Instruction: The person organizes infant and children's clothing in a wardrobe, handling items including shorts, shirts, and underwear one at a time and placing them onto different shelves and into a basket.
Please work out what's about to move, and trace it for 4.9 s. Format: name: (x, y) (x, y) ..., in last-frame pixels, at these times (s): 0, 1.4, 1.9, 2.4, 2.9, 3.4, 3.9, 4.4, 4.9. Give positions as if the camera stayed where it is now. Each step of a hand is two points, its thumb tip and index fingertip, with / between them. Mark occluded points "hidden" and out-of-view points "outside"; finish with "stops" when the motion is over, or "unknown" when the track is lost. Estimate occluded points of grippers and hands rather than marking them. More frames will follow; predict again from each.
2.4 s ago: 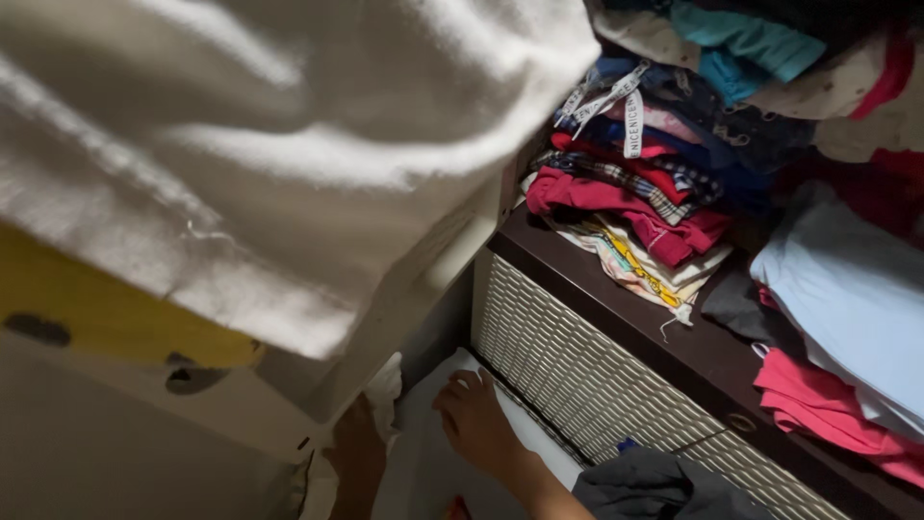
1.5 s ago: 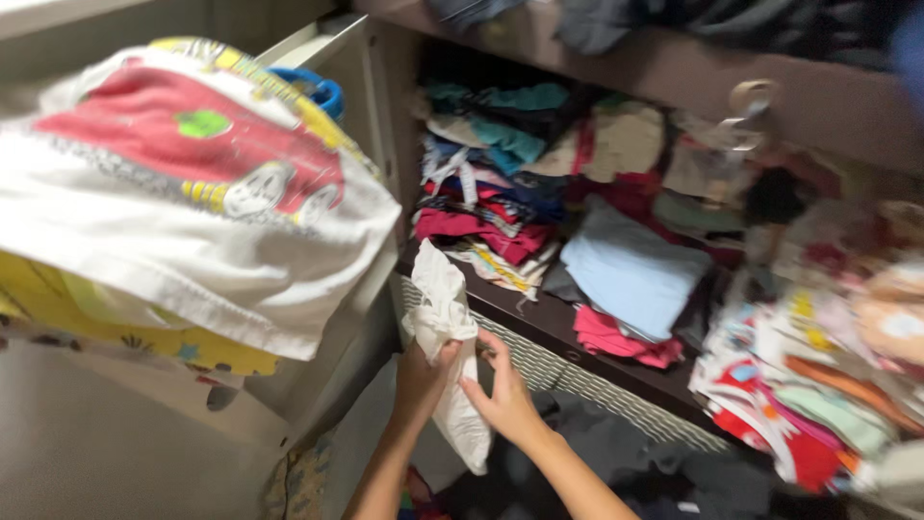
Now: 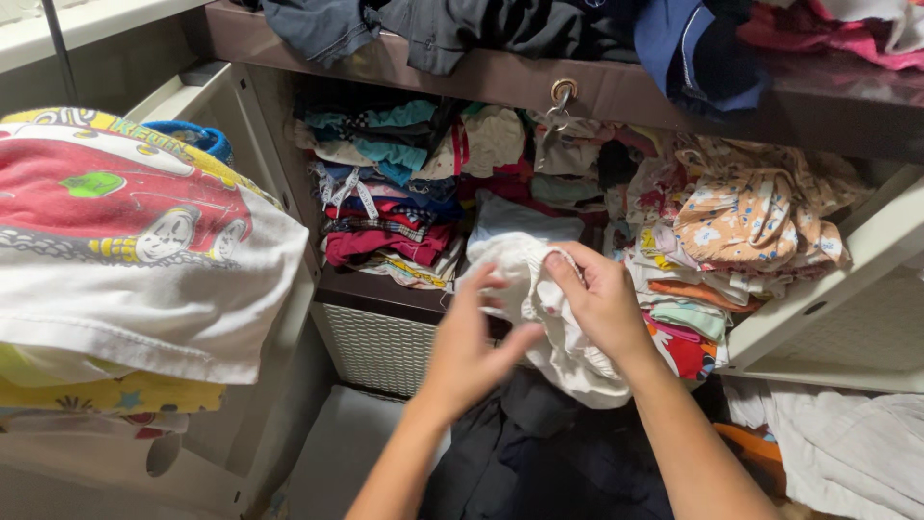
white shorts: (556, 318) (465, 337) (498, 335) (510, 341) (520, 310) (501, 324) (497, 325) (487, 326) (525, 324)
left hand: (532, 336)/(489, 268) (421, 251)/(411, 253) (411, 271)/(395, 266) (414, 277)/(429, 294) (495, 287)/(489, 276) (447, 266)/(481, 261) (409, 282)/(419, 261) (444, 295)/(444, 259) (559, 275)/(534, 214)
right hand: (552, 258)/(542, 256) (584, 345)/(575, 342) (611, 292)/(617, 274) (619, 289)/(605, 273) (516, 349)/(512, 296) (593, 299)/(565, 287) (582, 277)/(584, 249) (578, 295)/(584, 255) (463, 363)/(508, 315)

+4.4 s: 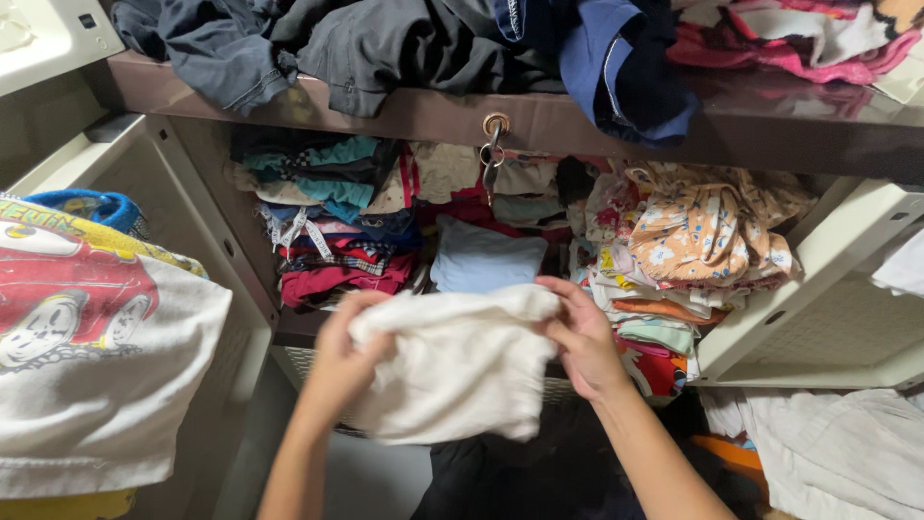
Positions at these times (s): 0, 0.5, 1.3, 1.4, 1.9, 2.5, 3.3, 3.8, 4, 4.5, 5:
white shorts: (455, 361) (492, 356) (307, 175) (281, 170) (285, 164) (321, 168) stops
rainbow striped shorts: hidden hidden hidden hidden hidden hidden outside outside (374, 515) (377, 468) (433, 385)
yellow and blue patterned shirt: hidden hidden hidden hidden hidden hidden outside outside outside (338, 427) (404, 469)
left hand: (397, 343)/(396, 304) (512, 315)/(482, 252) (282, 339)/(300, 321) (287, 353)/(304, 336) (321, 368)/(332, 355) (332, 408)/(341, 400) outside outside outside (326, 451)/(320, 441) (415, 362)/(394, 328)
right hand: (539, 328)/(542, 285) (424, 411)/(466, 358) (294, 183)/(287, 151) (277, 186)/(266, 139) (252, 129)/(276, 90) (304, 251)/(294, 218) outside outside outside (363, 445)/(367, 437) (421, 337)/(410, 323)

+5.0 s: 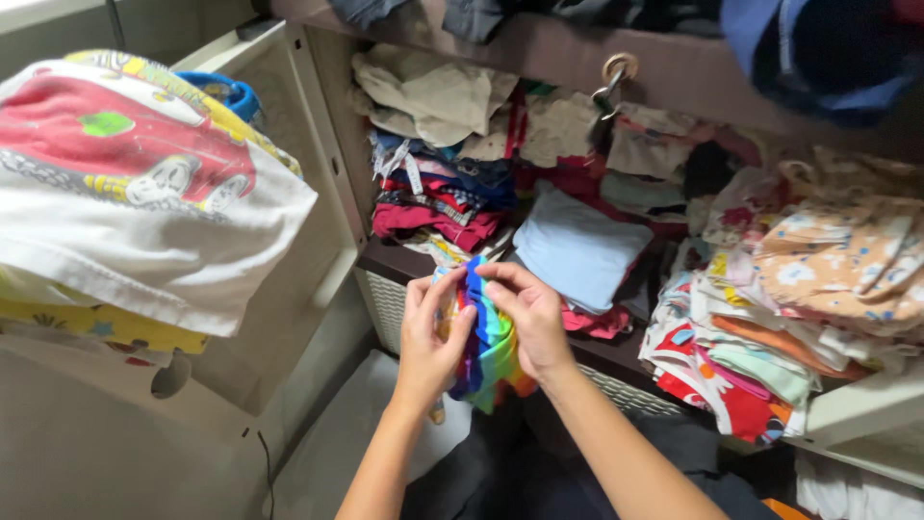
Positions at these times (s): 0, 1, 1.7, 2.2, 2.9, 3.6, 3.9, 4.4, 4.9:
rainbow striped shorts: (487, 339) (690, 325) (603, 341) (610, 334) (581, 300) (563, 299) (568, 317) (569, 310) (542, 316)
yellow and blue patterned shirt: (439, 404) (554, 423) (560, 427) stops
left hand: (475, 312)/(463, 274) (591, 370)/(595, 364) (622, 253)/(630, 259) (572, 276)/(553, 271) (501, 248)/(501, 234) (582, 282)/(580, 232) (555, 253)/(567, 206) (518, 327)/(529, 263) (509, 256)/(506, 250)
right hand: (488, 291)/(480, 275) (748, 250)/(744, 228) (710, 310)/(695, 306) (692, 259)/(677, 270) (699, 320)/(721, 313) (576, 315)/(584, 262) (625, 305)/(684, 256) (618, 319)/(635, 270) (612, 299)/(624, 288)

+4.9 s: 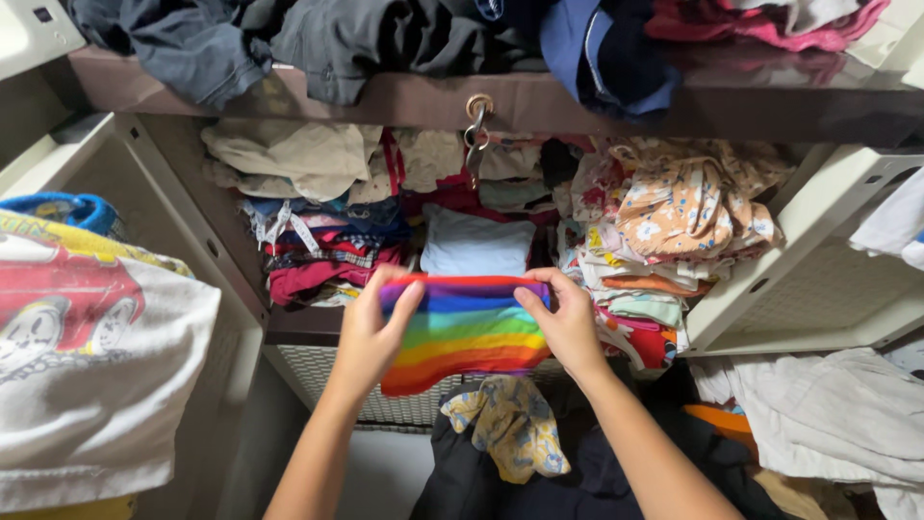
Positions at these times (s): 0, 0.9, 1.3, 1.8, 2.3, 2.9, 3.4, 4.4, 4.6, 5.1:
rainbow striped shorts: (465, 329) (337, 164) (256, 147) (267, 143) (293, 136) stops
yellow and blue patterned shirt: (508, 425) (508, 425) (508, 425) (508, 425) (485, 426) (518, 389) (540, 372) (481, 368) (479, 354) (500, 352)
left hand: (420, 287)/(415, 282) (285, 319)/(280, 288) (270, 355)/(284, 343) (336, 344)/(349, 335) (418, 335)/(430, 331) (493, 353)/(477, 316) (483, 332)/(494, 313) (485, 304)/(477, 292) (467, 298)/(463, 294) (411, 329)/(378, 333)
right hand: (517, 294)/(523, 281) (293, 186)/(296, 176) (235, 152)/(257, 113) (271, 174)/(287, 134) (483, 396)/(483, 384) (504, 322)/(507, 325) (580, 311)/(568, 325) (518, 309)/(533, 303) (512, 312)/(538, 315) (579, 244)/(583, 240)

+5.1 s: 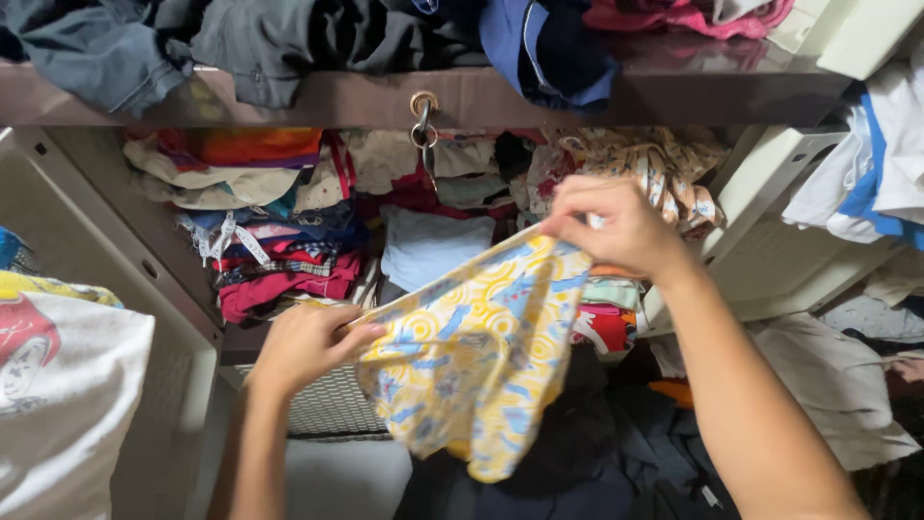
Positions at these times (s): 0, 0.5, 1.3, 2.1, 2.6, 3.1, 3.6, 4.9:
yellow and blue patterned shirt: (476, 347) (459, 323) (438, 312) (478, 370) (491, 366) (446, 292) (439, 307) (349, 286)
left hand: (385, 330)/(351, 337) (324, 332)/(318, 318) (242, 295)/(244, 298) (435, 343)/(462, 332) (421, 354)/(461, 352) (334, 287)/(338, 279) (289, 268)/(296, 248) (226, 357)/(68, 263)
right hand: (546, 232)/(551, 228) (546, 259)/(566, 243) (602, 243)/(607, 231) (537, 292)/(520, 291) (574, 250)/(555, 255) (586, 235)/(565, 239) (605, 221)/(588, 226) (508, 220)/(502, 191)

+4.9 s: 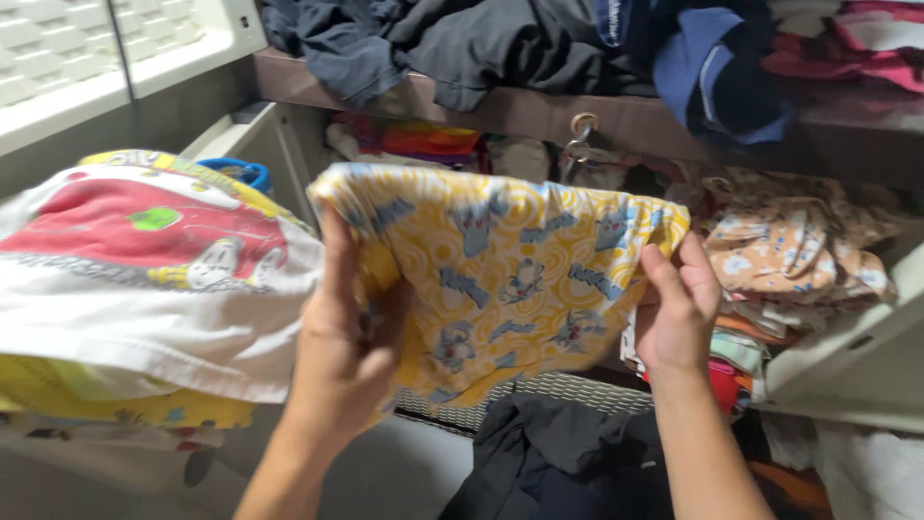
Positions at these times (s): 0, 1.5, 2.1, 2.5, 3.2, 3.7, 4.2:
yellow and blue patterned shirt: (498, 274) (8, 222) (152, 352) hidden hidden hidden hidden
navy blue shorts: (563, 488) (563, 488) (563, 488) (563, 488) (628, 515) (682, 476) (755, 412)
left hand: (396, 305)/(327, 204) (374, 348)/(392, 336) (430, 350)/(451, 350) (557, 378)/(568, 378) (613, 449)/(626, 426) (664, 410)/(671, 398) (627, 384)/(622, 381)
right hand: (651, 250)/(651, 223) outside (79, 282)/(64, 244) (567, 324)/(560, 324) outside/(680, 514) (689, 416)/(696, 401) (803, 308)/(815, 270)

